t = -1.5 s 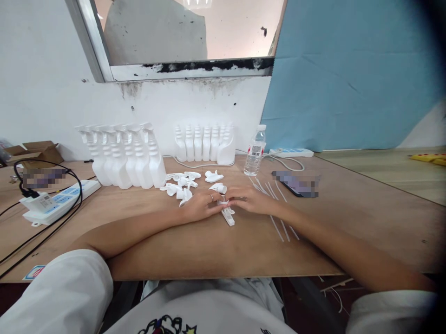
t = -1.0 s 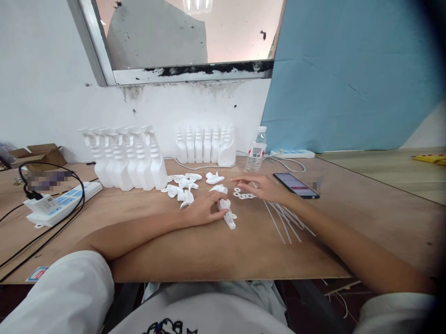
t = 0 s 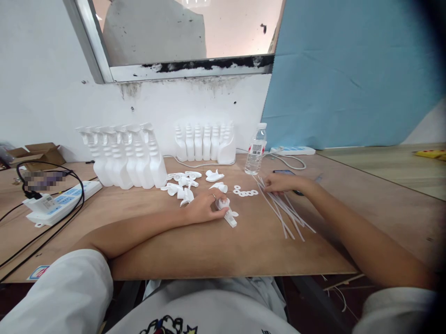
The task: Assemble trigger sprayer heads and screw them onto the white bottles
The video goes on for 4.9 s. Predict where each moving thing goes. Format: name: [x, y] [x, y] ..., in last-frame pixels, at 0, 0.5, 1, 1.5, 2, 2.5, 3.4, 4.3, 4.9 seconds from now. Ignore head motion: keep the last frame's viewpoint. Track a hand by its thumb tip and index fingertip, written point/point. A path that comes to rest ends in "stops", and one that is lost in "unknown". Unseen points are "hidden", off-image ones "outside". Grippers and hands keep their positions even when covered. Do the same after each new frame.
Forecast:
white trigger sprayer head: [227, 212] [228, 212] [230, 211] [234, 210] [235, 211] [235, 210] [235, 210] [242, 181] [246, 160]
thin plastic dip tube: hidden [282, 202] [271, 177] [250, 155] [243, 162] [242, 163] [240, 163] [228, 174] [254, 157]
left hand: [227, 209]/[225, 203] [229, 209]/[226, 206] [233, 218]/[226, 206] [234, 220]/[235, 211] stops
right hand: [264, 193]/[274, 194] [268, 202]/[282, 200] [263, 178]/[276, 182] [243, 176]/[242, 173] [238, 182]/[238, 181] [239, 183]/[239, 182] [233, 192]/[234, 198] [225, 201]/[231, 203] [251, 165]/[248, 159]

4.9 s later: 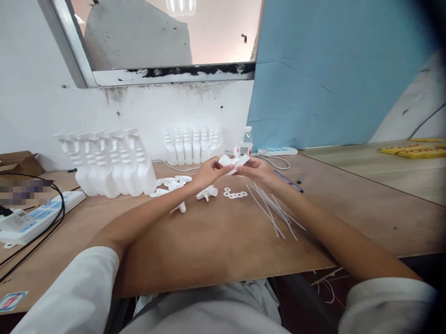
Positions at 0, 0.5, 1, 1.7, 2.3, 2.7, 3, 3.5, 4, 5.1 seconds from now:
white trigger sprayer head: [233, 163] [280, 141] [306, 133] [287, 137] [244, 101] [219, 138] [204, 145] [203, 144] [207, 144] [209, 143]
thin plastic dip tube: [240, 160] [257, 148] [270, 135] [256, 143] hidden hidden hidden hidden hidden hidden
white plastic bottle: [216, 145] [216, 158] [207, 150] [204, 150] [207, 166] [199, 193] [202, 198] [197, 201] stops
left hand: [233, 166]/[230, 162] [218, 158]/[218, 152] [191, 154]/[195, 160] [189, 154]/[192, 160] [206, 172]/[210, 159] [210, 194]/[206, 182] [195, 164]/[202, 145] [199, 139]/[205, 135] [202, 139]/[209, 137] [205, 137]/[213, 136]
right hand: [238, 168]/[235, 162] [283, 138]/[287, 142] [309, 134]/[311, 135] [287, 139]/[294, 136] [262, 95]/[243, 108] [220, 129]/[221, 135] [206, 144]/[207, 144] [210, 150]/[196, 157] [214, 152]/[204, 156] [206, 155]/[203, 151]

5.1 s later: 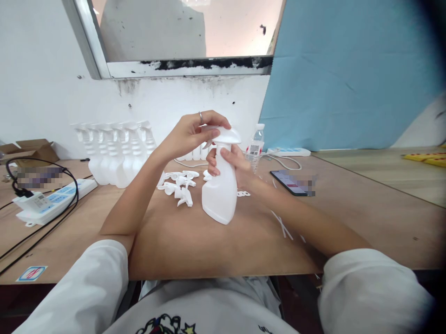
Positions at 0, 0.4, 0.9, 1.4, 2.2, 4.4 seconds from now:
white trigger sprayer head: [168, 187] [168, 187] [168, 187] [168, 187] [168, 187] [180, 186]
left hand: [220, 131]/[228, 131] [220, 131]/[228, 131] [218, 131]/[227, 131] [221, 132]/[228, 132] [222, 133]/[226, 131] [195, 185]/[203, 175]
right hand: [221, 150]/[217, 146] [222, 146]/[217, 149] [222, 148]/[217, 151] [225, 146]/[218, 152] [221, 151]/[218, 155] [213, 147]/[207, 154]

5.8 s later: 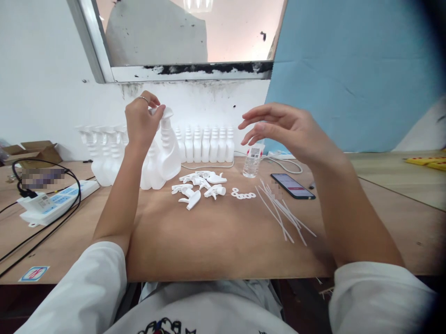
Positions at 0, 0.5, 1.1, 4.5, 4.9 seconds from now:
white trigger sprayer head: [163, 114] [162, 127] hidden [160, 131] [160, 131]
white plastic bottle: [169, 156] [167, 165] stops
left hand: [165, 106]/[160, 106] [162, 124]/[161, 123] [179, 118]/[175, 121] unknown
right hand: [255, 126]/[246, 120] [251, 135]/[244, 136] [243, 154]/[241, 157] unknown

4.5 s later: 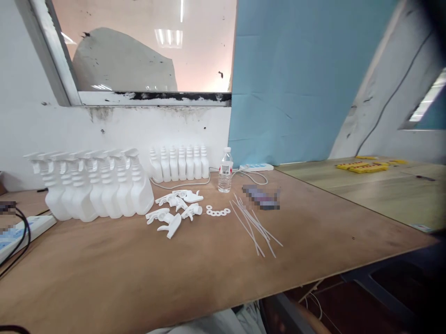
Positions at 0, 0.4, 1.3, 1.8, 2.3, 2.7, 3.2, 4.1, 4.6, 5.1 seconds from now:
white trigger sprayer head: [157, 215] [157, 215] [157, 215] [157, 215] [157, 215] [145, 215] [190, 226] [184, 224] stops
white ring washer: hidden hidden hidden hidden hidden hidden [209, 208] [187, 216] [186, 218] [185, 219]

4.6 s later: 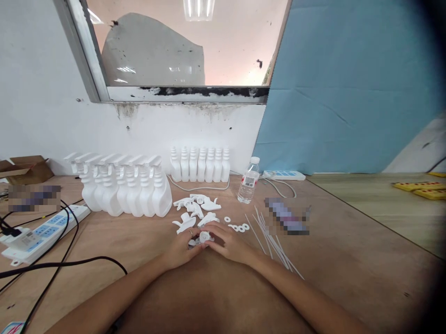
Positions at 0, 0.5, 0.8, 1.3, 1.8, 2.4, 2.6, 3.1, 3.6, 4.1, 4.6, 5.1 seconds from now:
thin plastic dip tube: hidden hidden hidden hidden hidden [262, 248] [262, 247] [262, 245] [263, 240] [218, 211] [208, 206] [207, 204]
right hand: [207, 242]/[200, 233] [207, 243]/[204, 242] [207, 244]/[205, 242] [206, 243]/[205, 243] [219, 226]/[211, 223] [248, 222]/[256, 229] [255, 238]/[266, 240] [255, 232]/[263, 236] [258, 233]/[263, 236] [216, 205]/[220, 201] [206, 212]/[209, 210] [206, 213]/[208, 212]

